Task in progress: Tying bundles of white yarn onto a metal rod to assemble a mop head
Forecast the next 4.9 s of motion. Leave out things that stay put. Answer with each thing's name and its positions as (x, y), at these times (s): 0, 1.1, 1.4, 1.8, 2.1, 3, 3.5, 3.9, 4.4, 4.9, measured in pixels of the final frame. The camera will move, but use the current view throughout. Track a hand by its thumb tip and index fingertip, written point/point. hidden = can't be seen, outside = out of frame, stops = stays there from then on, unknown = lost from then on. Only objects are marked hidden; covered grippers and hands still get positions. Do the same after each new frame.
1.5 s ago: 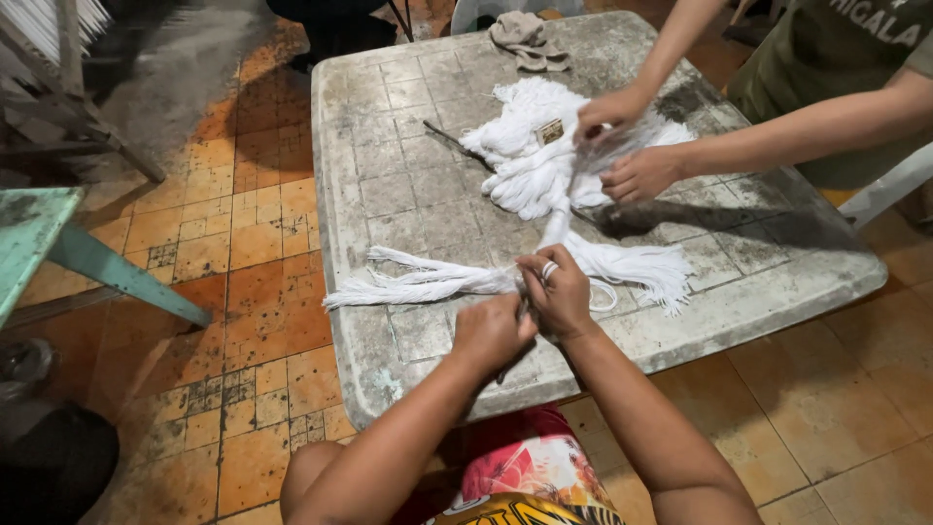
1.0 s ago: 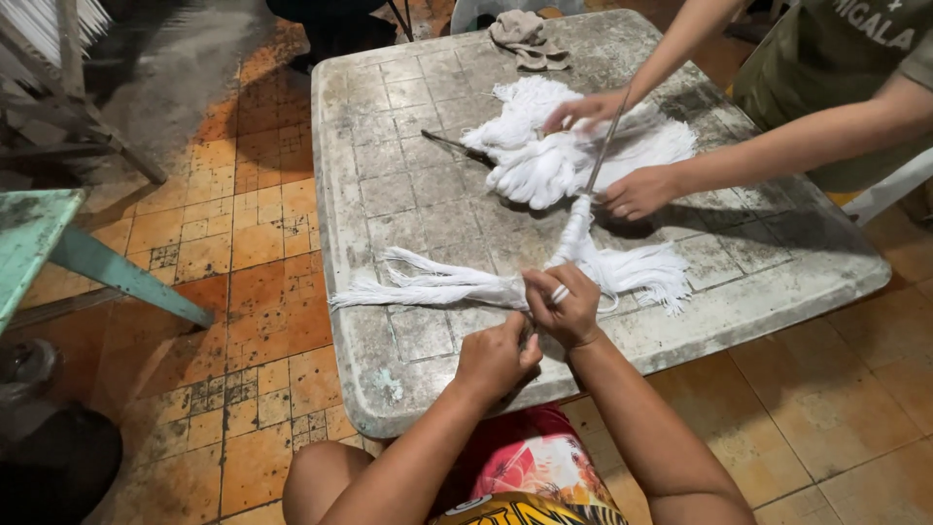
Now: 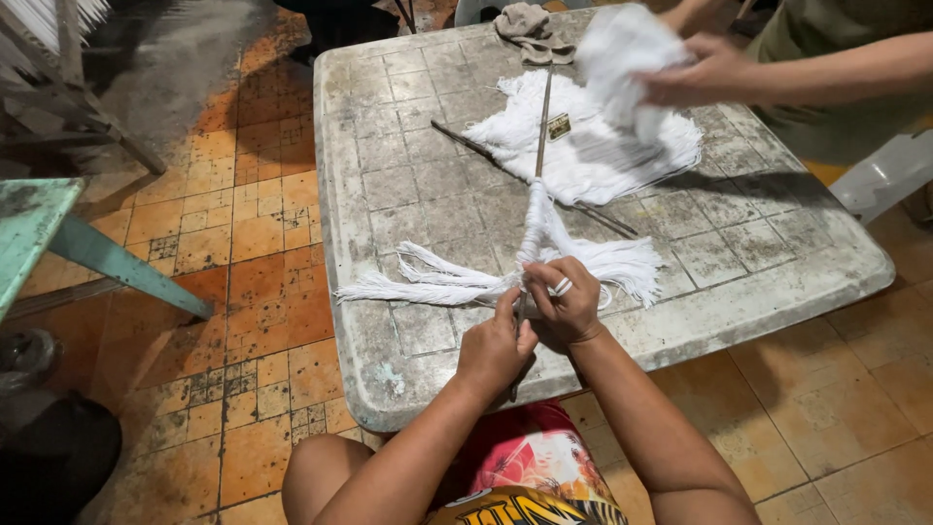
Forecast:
metal rod with white yarn tied on: (536, 222) (499, 254) (499, 254) (499, 254) (499, 254) (494, 259) stops
thin bunch of white yarn strands: (560, 287) (561, 272) (559, 272) (565, 269) (593, 258) (531, 342) (534, 336) (555, 351) (574, 345) (572, 347)
left hand: (526, 326)/(516, 291) (510, 305)/(515, 288) (494, 284)/(492, 265) (475, 284)/(478, 280) (430, 284)/(434, 279) (475, 323)/(477, 296) (488, 322)/(490, 297) (446, 349)/(449, 352) (357, 349)/(355, 343) (405, 372)/(397, 365)
right hand: (528, 274)/(527, 267) (531, 261)/(530, 258) (525, 264)/(524, 261) (533, 263)/(531, 263) (561, 249)/(558, 252) (518, 366)/(526, 360) (515, 354)/(512, 344) (541, 341)/(540, 341) (582, 333)/(579, 335) (582, 331)/(577, 331)

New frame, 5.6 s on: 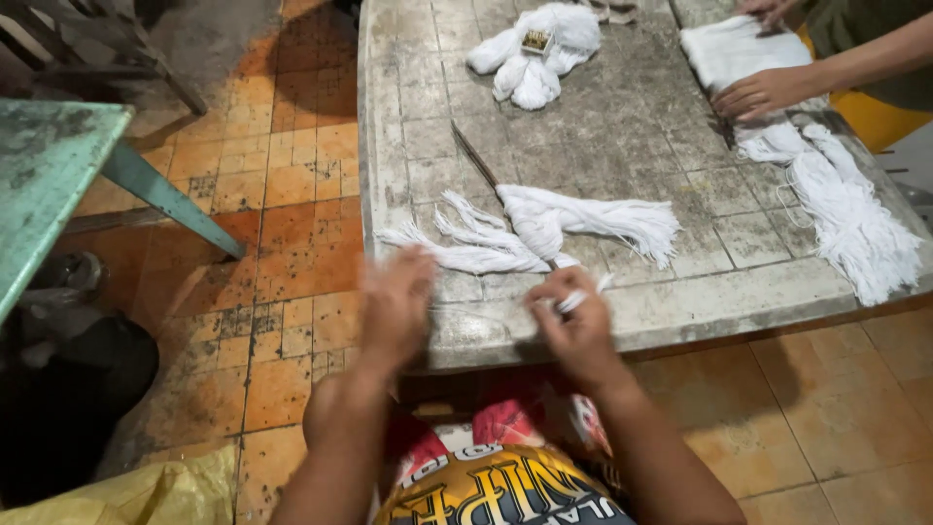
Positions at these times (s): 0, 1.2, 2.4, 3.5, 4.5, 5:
thin bunch of white yarn strands: (571, 302) (545, 312) (523, 331) (521, 283) (508, 298) (494, 299)
left hand: (433, 284)/(433, 276) (492, 303)/(489, 294) (502, 304)/(505, 301) (454, 278)/(445, 278) (478, 271)/(496, 260) (454, 278)/(470, 271)
right hand: (537, 298)/(538, 294) (505, 306)/(505, 304) (526, 333)/(507, 304) (475, 320)/(513, 245) (483, 302)/(477, 277) (468, 310)/(464, 283)

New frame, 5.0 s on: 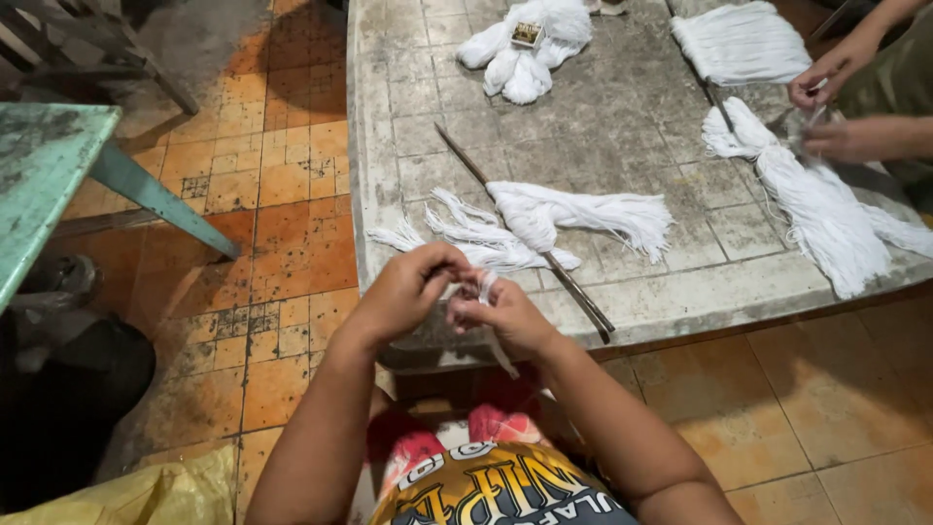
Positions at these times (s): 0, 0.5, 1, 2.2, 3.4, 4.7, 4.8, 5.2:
thin bunch of white yarn strands: (485, 295) (523, 289) (576, 279) (603, 272) (609, 258) (522, 273) stops
left hand: (444, 274)/(460, 267) (488, 288)/(498, 273) (413, 282)/(419, 281) (433, 271)/(426, 273) (360, 273)/(354, 266) (471, 268)/(471, 264) (471, 268)/(471, 264) (477, 279)/(479, 279)
right hand: (460, 306)/(455, 279) (492, 284)/(487, 281) (556, 267)/(552, 267) (585, 262)/(583, 261) (574, 258)/(576, 260) (483, 281)/(487, 279) (482, 279)/(486, 277) (486, 274)/(491, 271)

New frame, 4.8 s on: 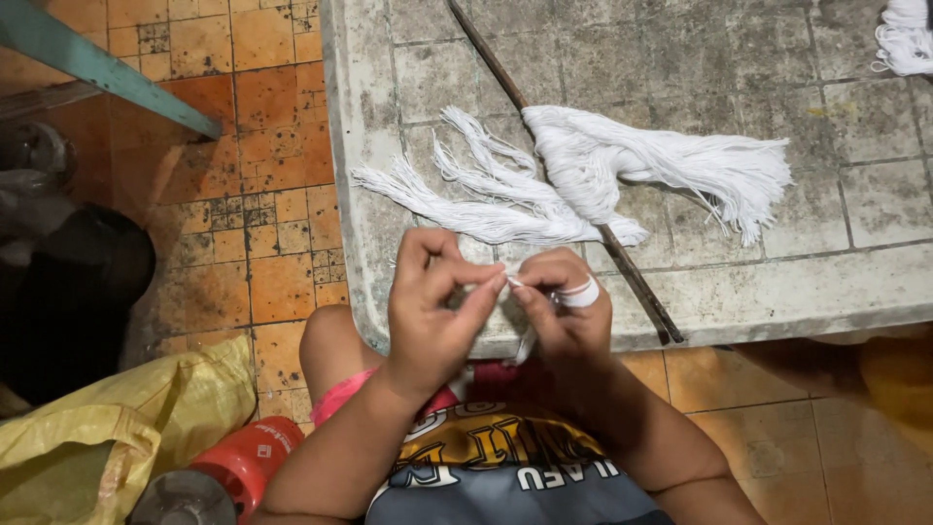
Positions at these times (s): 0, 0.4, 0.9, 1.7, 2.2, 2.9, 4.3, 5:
metal rod with white yarn tied on: (577, 162) (577, 162) (577, 162) (577, 162) (583, 162) outside (627, 62) (627, 62)
thin bunch of white yarn strands: (574, 295) (579, 285) (586, 276) (701, 286) (681, 266) outside (657, 244) (657, 250)
left hand: (500, 279)/(499, 273) (507, 292)/(509, 289) (517, 285)/(515, 275) (531, 322)/(533, 323) (471, 242)/(476, 236) (461, 248)/(467, 245) (596, 264)/(604, 198) (380, 185)/(386, 160)
right hand: (514, 289)/(519, 282) (520, 281)/(528, 275) (566, 270)/(554, 284) (749, 318)/(729, 171) (627, 279)/(652, 252) outside (609, 245)/(609, 220) (614, 254)/(612, 234)

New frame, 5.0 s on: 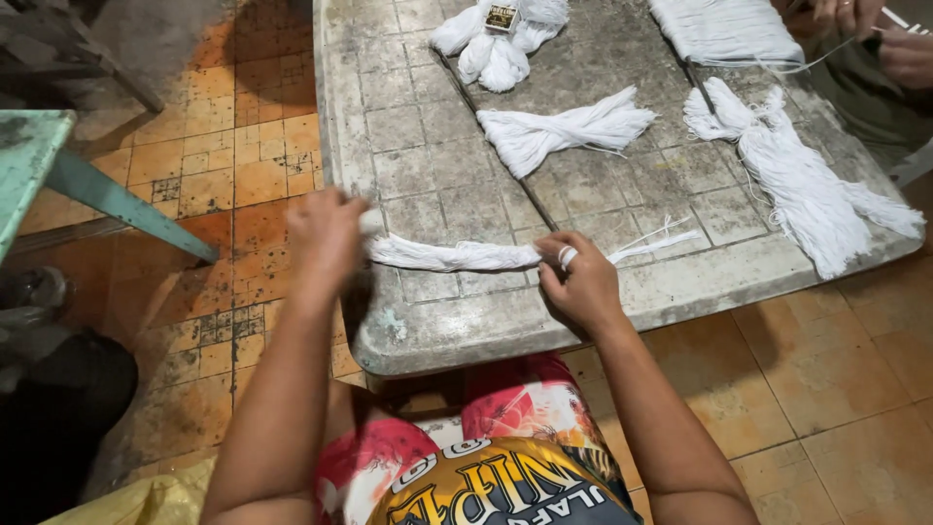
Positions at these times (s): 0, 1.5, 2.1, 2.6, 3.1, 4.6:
loose bundle of white yarn: (455, 255) (458, 227) (476, 204) stops
thin bunch of white yarn strands: (569, 257) (464, 226) (500, 253) (570, 284) (760, 297) (561, 319)
left hand: (370, 242)/(373, 224) (97, 210)/(118, 221) (457, 241)/(457, 242) (370, 222)/(372, 225) (411, 135)/(414, 140) (449, 370)/(440, 359)
right hand: (541, 266)/(536, 251) (456, 224)/(457, 227) (456, 264)/(463, 249) (581, 236)/(574, 232) (705, 287)/(700, 290) (570, 274)/(562, 272)

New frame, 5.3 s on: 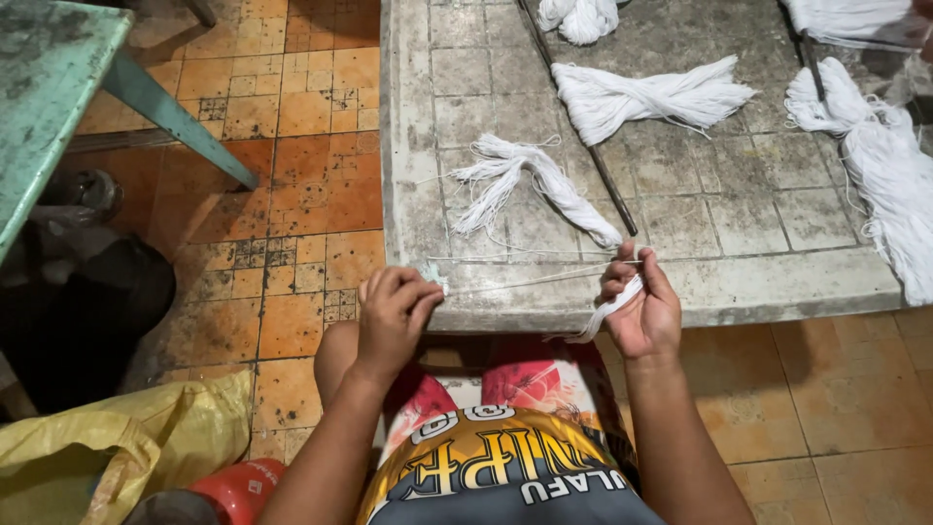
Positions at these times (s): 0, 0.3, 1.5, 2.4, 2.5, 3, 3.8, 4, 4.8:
thin bunch of white yarn strands: (620, 299) (620, 297) (562, 288) (517, 332) (530, 309) (570, 283) (529, 321) (655, 300) (517, 193)
left hand: (441, 294)/(436, 292) (436, 264)/(431, 261) (513, 284)/(518, 270) (529, 295)/(531, 287) (514, 276)/(515, 270) (516, 291)/(513, 285) (532, 284)/(532, 280) (516, 267)/(513, 272) (344, 220)/(367, 226)
right hand: (648, 257)/(643, 251) (643, 257)/(635, 251) (513, 280)/(512, 276) (519, 278)/(498, 277) (520, 275)/(510, 269) (528, 279)/(526, 273) (522, 356)/(517, 343) (760, 264)/(775, 254) (485, 217)/(500, 164)

